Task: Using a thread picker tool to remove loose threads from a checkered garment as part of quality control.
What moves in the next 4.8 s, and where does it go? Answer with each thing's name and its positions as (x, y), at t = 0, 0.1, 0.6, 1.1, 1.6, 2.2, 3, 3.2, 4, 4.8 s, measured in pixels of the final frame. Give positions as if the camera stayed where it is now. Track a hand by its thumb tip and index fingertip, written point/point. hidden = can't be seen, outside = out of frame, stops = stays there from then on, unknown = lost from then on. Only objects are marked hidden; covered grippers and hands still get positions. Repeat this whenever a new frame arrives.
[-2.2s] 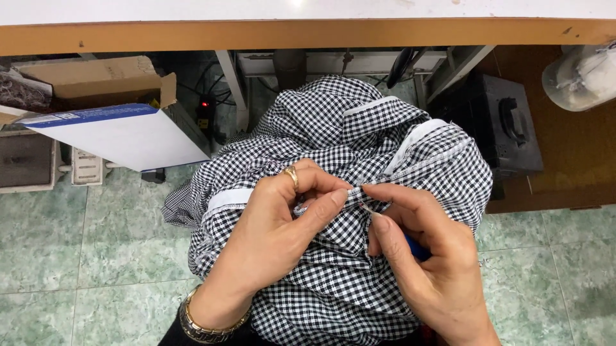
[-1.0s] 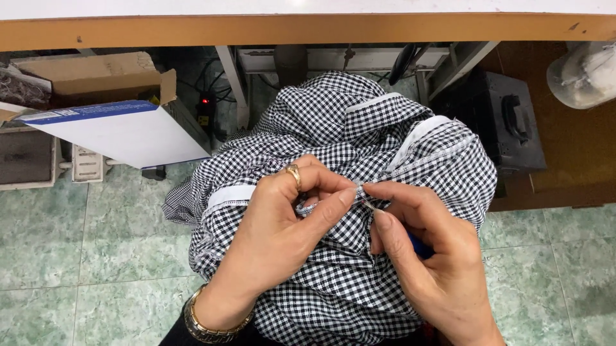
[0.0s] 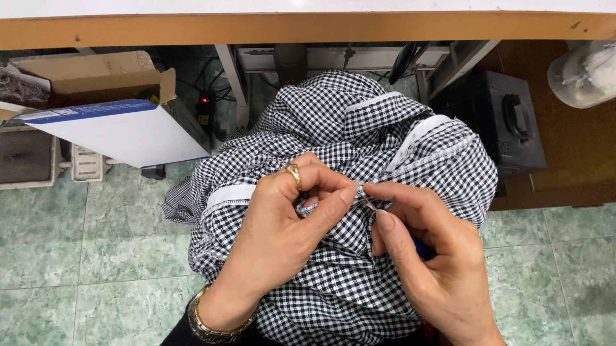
black-and-white checkered garment: (339, 210) (339, 210) (339, 208) (339, 208) (338, 208) (337, 209) (339, 226) (339, 229) (336, 226) (327, 224)
blue-handled thread picker: (411, 238) (411, 238) (411, 238) (410, 238) (409, 238) (407, 237) (421, 249) (421, 239) (420, 200) (418, 192)
left hand: (350, 191)/(354, 201) (350, 191)/(354, 201) (351, 190)/(356, 198) (351, 190)/(354, 200) (351, 190)/(352, 202) (352, 191)/(352, 208) (362, 205)/(365, 216) (367, 214)/(365, 205) (340, 214)/(337, 204) (324, 197)/(337, 195)
right hand: (381, 218)/(370, 191) (380, 218)/(369, 191) (380, 216)/(370, 190) (379, 216)/(369, 191) (381, 217)/(369, 192) (378, 215)/(371, 192) (389, 219)/(379, 197) (389, 210)/(375, 187) (388, 187)/(385, 179) (381, 172)/(382, 171)

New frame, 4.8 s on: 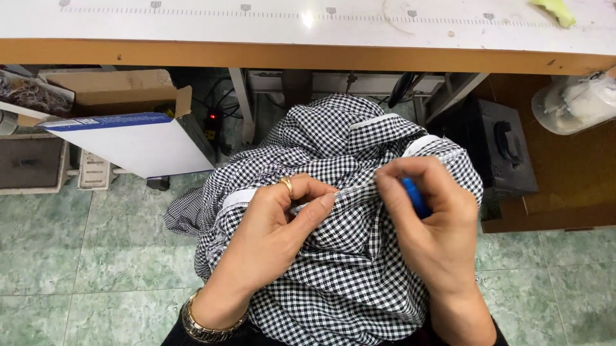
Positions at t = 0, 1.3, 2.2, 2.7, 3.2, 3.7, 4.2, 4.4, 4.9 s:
black-and-white checkered garment: (335, 221) (339, 217) (336, 215) (336, 215) (337, 217) (343, 215) (343, 214) (343, 214) (352, 212)
blue-handled thread picker: (413, 194) (399, 235) (394, 233) (394, 234) (393, 235) (403, 227) (412, 219) (416, 216) (440, 216)
left hand: (333, 197)/(343, 196) (335, 193)/(348, 193) (339, 192)/(345, 196) (340, 193)/(344, 198) (344, 199)/(349, 203) (347, 197)/(351, 202) (362, 203)/(367, 197) (364, 204)/(369, 197) (370, 197)/(378, 189)
right hand: (382, 177)/(383, 176) (367, 214)/(363, 194) (363, 215)/(361, 196) (363, 217)/(361, 198) (362, 213)/(353, 194) (425, 181)/(410, 176) (408, 202)/(389, 186) (386, 208)/(379, 181) (414, 202)/(399, 195)

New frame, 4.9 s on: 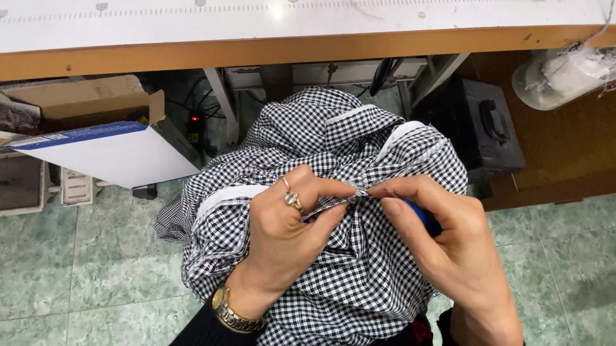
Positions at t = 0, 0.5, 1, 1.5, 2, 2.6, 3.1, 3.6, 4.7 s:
blue-handled thread picker: (417, 213) (422, 225) (427, 210) (421, 208) (420, 206) (421, 202) (419, 204) (407, 207) (407, 220)
left hand: (344, 199)/(350, 191) (340, 196)/(335, 202) (341, 195)/(336, 209) (340, 199)/(336, 209) (347, 202)/(336, 212) (348, 203)/(338, 214) (347, 206)/(339, 215) (333, 217)/(313, 210) (346, 212)/(330, 185)
right hand: (389, 201)/(374, 194) (389, 210)/(370, 197) (381, 206)/(381, 214) (375, 211)/(378, 215) (375, 210)/(379, 218) (377, 205)/(377, 213) (376, 214)/(378, 213) (365, 201)/(360, 198) (374, 210)/(361, 201)

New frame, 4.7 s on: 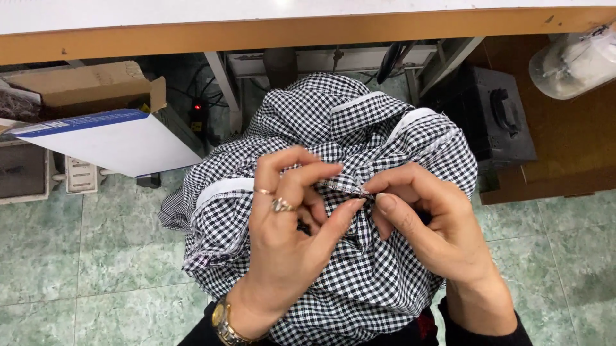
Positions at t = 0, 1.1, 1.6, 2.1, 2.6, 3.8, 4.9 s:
blue-handled thread picker: (417, 210) (421, 198) (420, 194) (436, 192) (431, 199) (446, 207) (431, 202)
left hand: (354, 201)/(337, 173) (351, 195)/(358, 185) (356, 196)/(351, 190) (345, 186)/(347, 188) (344, 187)/(339, 205) (342, 186)/(338, 209) (353, 197)/(336, 217)
right hand: (382, 200)/(369, 190) (383, 179)/(368, 170) (381, 190)/(379, 181) (390, 187)/(371, 184) (384, 201)/(375, 194) (411, 211)/(416, 212) (385, 205)/(381, 203)

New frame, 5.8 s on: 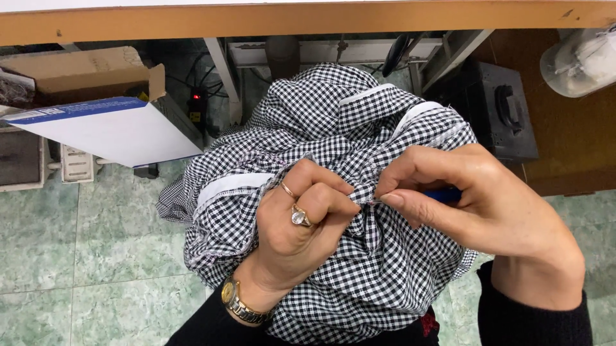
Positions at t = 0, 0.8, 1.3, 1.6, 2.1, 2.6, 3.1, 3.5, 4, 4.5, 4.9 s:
black-and-white checkered garment: (329, 206) (330, 205) (323, 204) (322, 203) (329, 206) (317, 199) stops
blue-handled thread picker: (436, 195) (426, 195) (426, 189) (425, 185) (425, 178) (431, 146) (444, 173) (423, 213) (416, 218) (414, 216) (411, 215)
left hand: (353, 191)/(345, 208) (356, 196)/(349, 191) (353, 197)/(358, 186) (342, 177)/(346, 176) (359, 185)/(355, 190) (326, 165)/(337, 183) (322, 164)/(340, 180) (324, 166)/(342, 178) (324, 168)/(348, 174) stops
right hand: (387, 199)/(383, 204) (382, 188)/(357, 179) (356, 166)/(363, 194) (404, 151)/(390, 139) (377, 172)/(373, 170) (383, 130)/(381, 137) (398, 159)/(398, 147) (382, 187)/(350, 162) (370, 193)/(352, 157) (370, 189)/(351, 157) (368, 187)/(352, 156)

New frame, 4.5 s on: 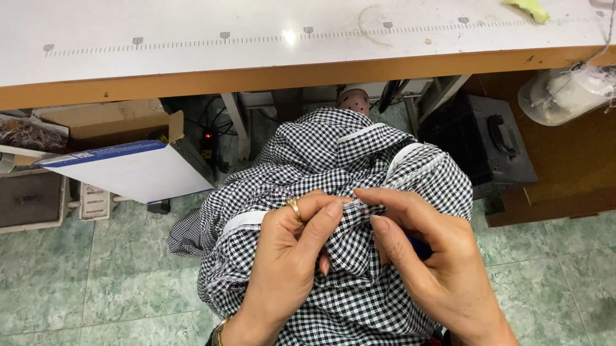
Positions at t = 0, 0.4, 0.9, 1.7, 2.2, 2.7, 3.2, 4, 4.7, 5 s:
blue-handled thread picker: (417, 245) (415, 245) (416, 244) (446, 233) (452, 227) (453, 225) (448, 225) (410, 216) (421, 215) (428, 215)
left hand: (339, 206)/(360, 209) (337, 206)/(359, 208) (349, 213)/(364, 216) (361, 219)/(360, 216) (374, 210)/(368, 199) (316, 179)/(322, 181) (238, 152)/(249, 166) (359, 195)/(358, 203) (357, 186)/(351, 188) (371, 191)/(363, 201)
right hand: (377, 223)/(359, 195) (375, 221)/(360, 194) (380, 217)/(363, 194) (407, 221)/(412, 211) (422, 211)/(414, 206) (423, 208)/(416, 203) (419, 209)/(411, 206) (377, 207)/(373, 204) (389, 206)/(387, 210) (392, 205)/(391, 211)

